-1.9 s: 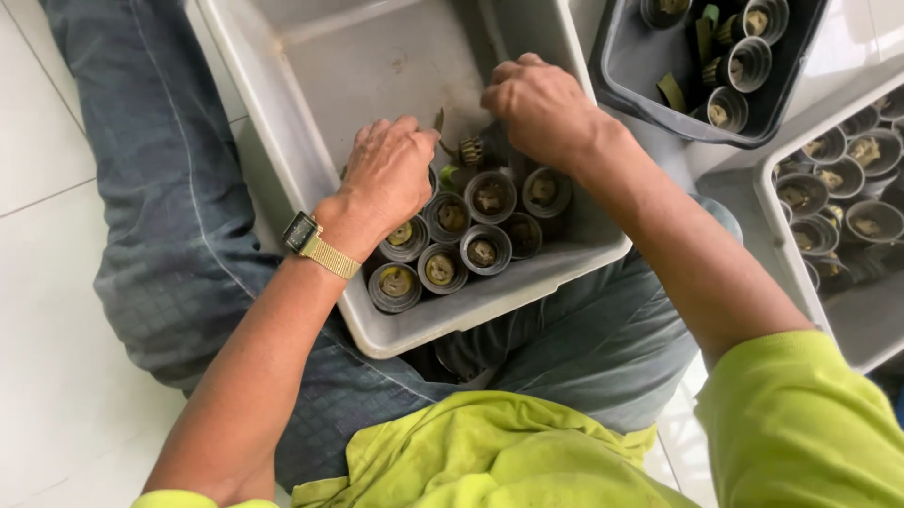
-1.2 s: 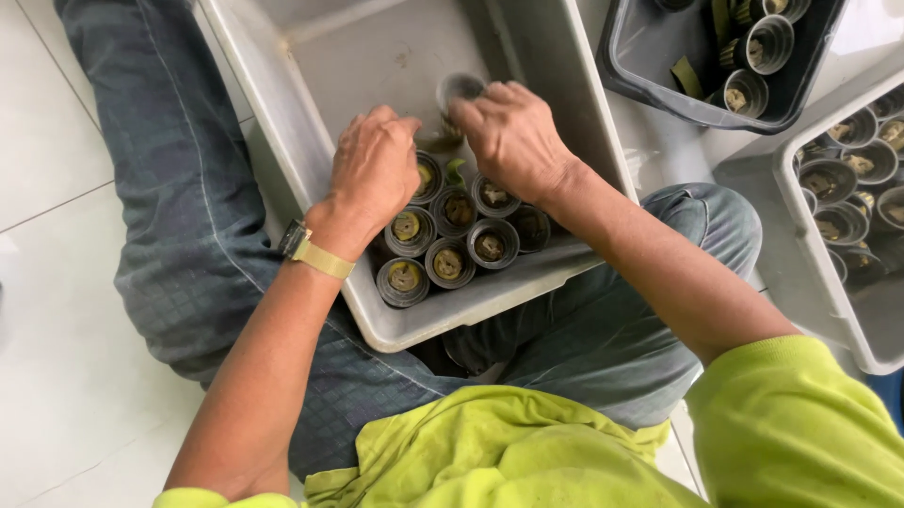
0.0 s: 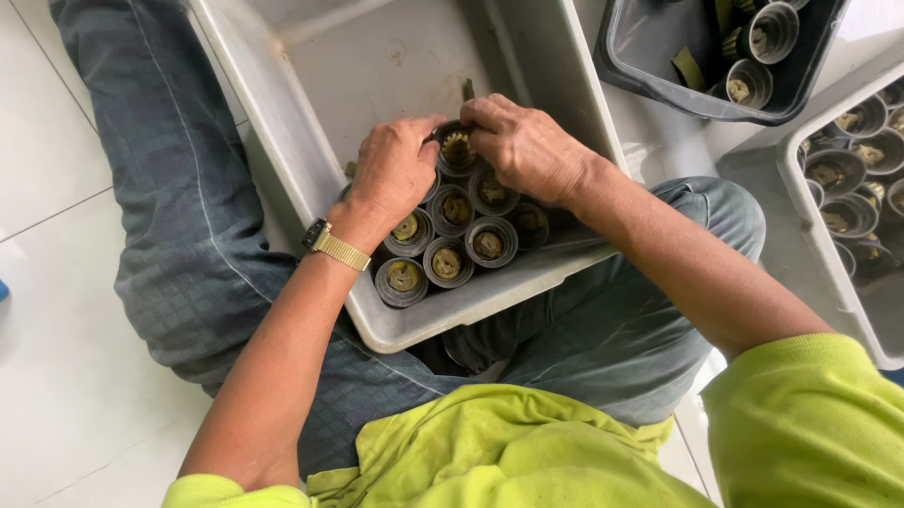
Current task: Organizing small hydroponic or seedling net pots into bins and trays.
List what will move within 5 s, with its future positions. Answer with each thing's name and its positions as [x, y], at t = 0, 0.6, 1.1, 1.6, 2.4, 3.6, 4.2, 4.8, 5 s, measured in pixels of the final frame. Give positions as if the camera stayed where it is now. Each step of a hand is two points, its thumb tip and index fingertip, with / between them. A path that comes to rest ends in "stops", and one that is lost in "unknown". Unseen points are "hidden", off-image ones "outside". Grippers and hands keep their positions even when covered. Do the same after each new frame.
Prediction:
gray net pot with brown plug: [453, 147] [474, 142] [469, 142] [470, 139] hidden [487, 140] [484, 145] stops
gray net pot with yellowish plug: hidden hidden [525, 22] [508, 128] [506, 132] [537, 149] stops
gray net pot with tan plug: [746, 85] [746, 85] [746, 85] [746, 85] [746, 85] outside [513, 103] stops
left hand: [436, 141]/[444, 111] [444, 139]/[469, 99] [454, 127]/[465, 107] [462, 127]/[467, 108] [487, 133]/[486, 119] [485, 126]/[491, 109] [487, 124]/[483, 109] [474, 103]/[476, 91] [471, 100]/[475, 93]

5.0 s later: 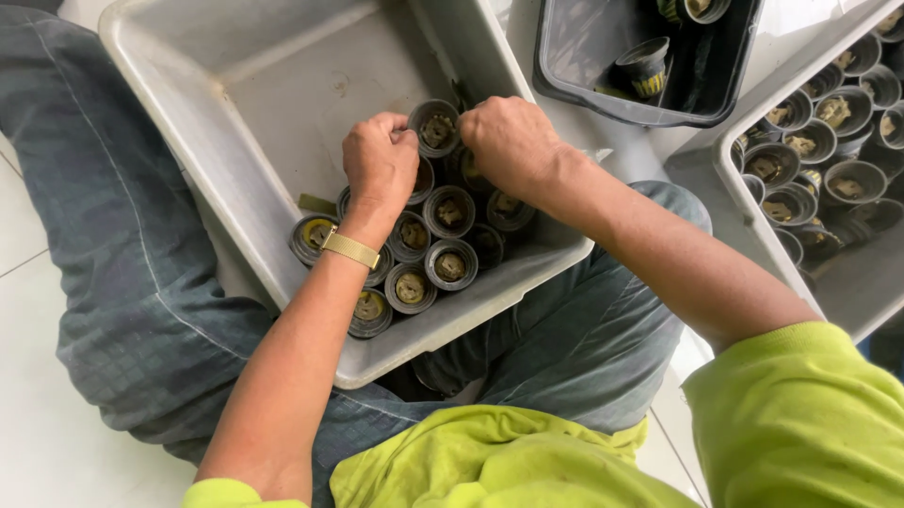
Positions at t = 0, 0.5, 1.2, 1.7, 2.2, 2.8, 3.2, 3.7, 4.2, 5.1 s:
gray net pot with tan plug: [435, 128] [436, 127] [442, 130] [445, 144] stops
gray net pot with olive wick: [644, 66] [644, 66] [644, 66] [649, 80] [651, 14] [421, 38] [440, 78] [439, 92] [455, 92] [453, 87]
left hand: [406, 131]/[410, 124] [410, 134]/[410, 102] [415, 134]/[416, 112] [429, 141]/[425, 119] [423, 128]/[419, 119] [416, 134]/[418, 116] [413, 134]/[416, 120] [419, 140]/[434, 103] [406, 140]/[413, 105] [441, 82]/[433, 62]
right hand: [475, 161]/[481, 141] [472, 155]/[476, 142] [486, 123]/[483, 118] [695, 24]/[686, 16] [674, 32]/[669, 26] [440, 87]/[433, 59] [458, 117]/[472, 118] [462, 125]/[474, 119] [498, 154]/[504, 129] [515, 121]/[512, 117]

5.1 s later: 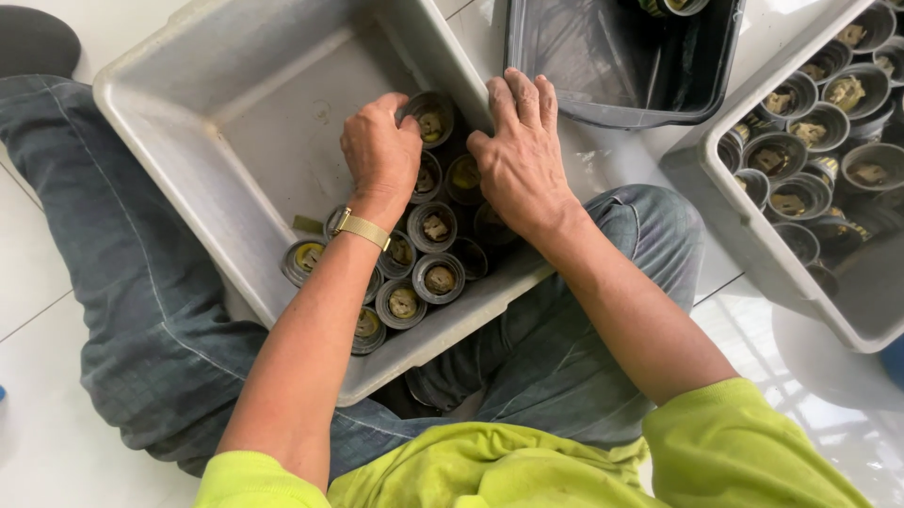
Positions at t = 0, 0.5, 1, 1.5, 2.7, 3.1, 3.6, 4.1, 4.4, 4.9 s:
gray net pot with brown plug: [390, 212] [390, 212] [390, 212] [390, 212] [390, 212] [390, 212] [363, 266] [365, 269] [377, 254] [382, 250]
gray net pot with olive wick: [428, 120] [440, 130] [434, 169] stops
gray net pot with yellow insert: hidden hidden hidden hidden [290, 327] [290, 327] [290, 327] [290, 327] [314, 314] [338, 293]
left hand: [413, 117]/[404, 98] [426, 115]/[419, 111] [408, 107]/[404, 104] [425, 168]/[421, 140] [231, 271]/[218, 251] [333, 264]/[331, 249] [345, 254]/[355, 245] [346, 256]/[346, 243] [360, 251]/[362, 238] [337, 265]/[355, 250]
right hand: [485, 154]/[483, 150] [488, 154]/[482, 149] [490, 154]/[485, 149] [474, 159]/[476, 153] [463, 183]/[454, 169] [389, 227]/[371, 225] [405, 222]/[388, 215] [408, 227]/[380, 213] [375, 258]/[386, 233] [395, 229]/[392, 220]

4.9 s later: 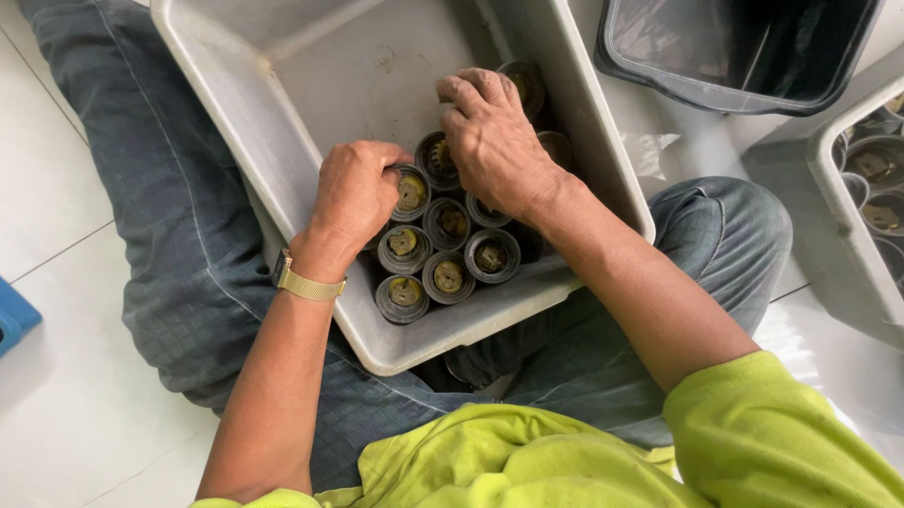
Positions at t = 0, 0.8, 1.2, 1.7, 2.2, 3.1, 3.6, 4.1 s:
gray net pot with brown plug: [441, 158] [437, 151] [426, 150] [415, 159] stops
gray net pot with bright green wick: [449, 223] [449, 223] [449, 223] [449, 223] [413, 216] [413, 220] [416, 224] [410, 251]
gray net pot with yellow insert: [407, 190] [404, 186] [371, 192] stops
left hand: [392, 169]/[411, 156] [387, 170]/[396, 152] [409, 241]/[421, 235] [386, 285]/[381, 280] [380, 279]/[376, 283] [402, 274]/[398, 270] [403, 273]/[403, 236] [360, 244]/[365, 214]
right hand: [458, 134]/[455, 125] [465, 133]/[463, 121] [457, 136]/[452, 122] [450, 145]/[431, 132] [414, 230]/[433, 224] [422, 211]/[441, 213] [436, 196]/[448, 204] [478, 140]/[474, 142]

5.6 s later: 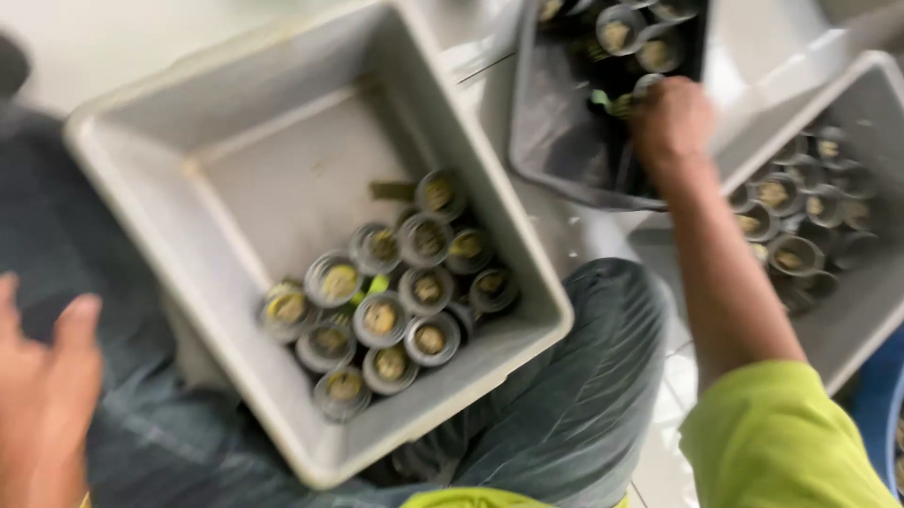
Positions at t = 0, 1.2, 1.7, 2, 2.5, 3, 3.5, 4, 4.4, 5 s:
gray net pot with green wick: [646, 95] [275, 277] [266, 235] [265, 271] [276, 289] [282, 312] stops
gray net pot with yellow base and olive wick: hidden hidden hidden hidden hidden [627, 71] [669, 52] [325, 238] [340, 268] [344, 271]
left hand: [87, 324]/[49, 361] [164, 273]/[76, 271] [168, 273]/[79, 272] [159, 274]/[87, 275] [167, 262]/[69, 261] [129, 269]/[73, 303] [143, 259]/[9, 277] [136, 268]/outside [139, 263]/outside [139, 262]/outside
right hand: [647, 111]/[651, 111] [287, 229]/[300, 231] [292, 231]/[295, 234] [272, 285]/[295, 281] [296, 251]/[285, 236] [624, 86]/[612, 85] [683, 60]/[682, 79] [351, 224]/[355, 236] [370, 242]/[388, 261] [361, 247]/[381, 259]

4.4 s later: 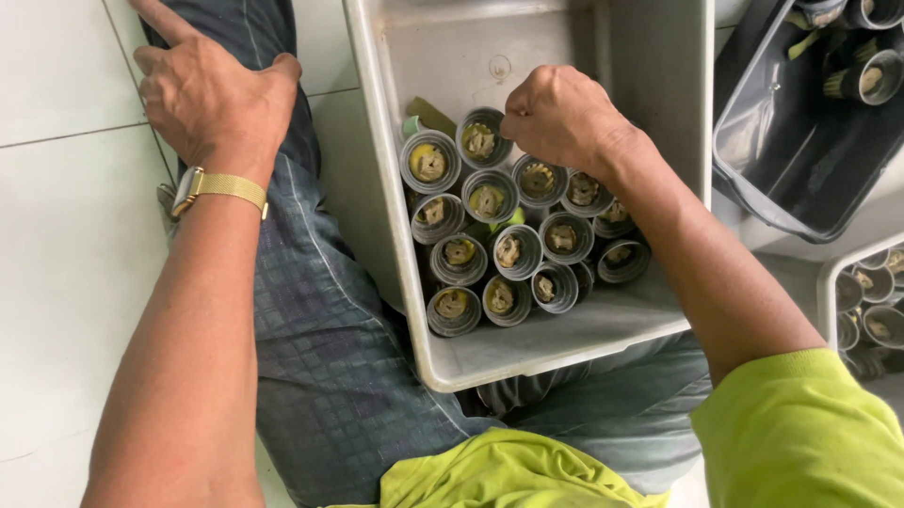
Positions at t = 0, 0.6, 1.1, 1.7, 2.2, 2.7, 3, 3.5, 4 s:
gray net pot with narrow wick: hidden hidden hidden hidden hidden outside outside [618, 33] [538, 75]
left hand: [279, 75]/outside [281, 74]/outside [286, 68]/outside [290, 64]/outside [282, 67]/outside [256, 87]/[186, 110] [265, 89]/[128, 57] [255, 103]/[83, 52] [278, 97]/[113, 36]
right hand: [524, 116]/[533, 142] [522, 116]/[531, 137] [520, 100]/[521, 114] [532, 92]/[535, 116] [535, 114]/[537, 128] [786, 11]/[780, 5] outside [687, 27]/[652, 34] [570, 87]/[556, 81]

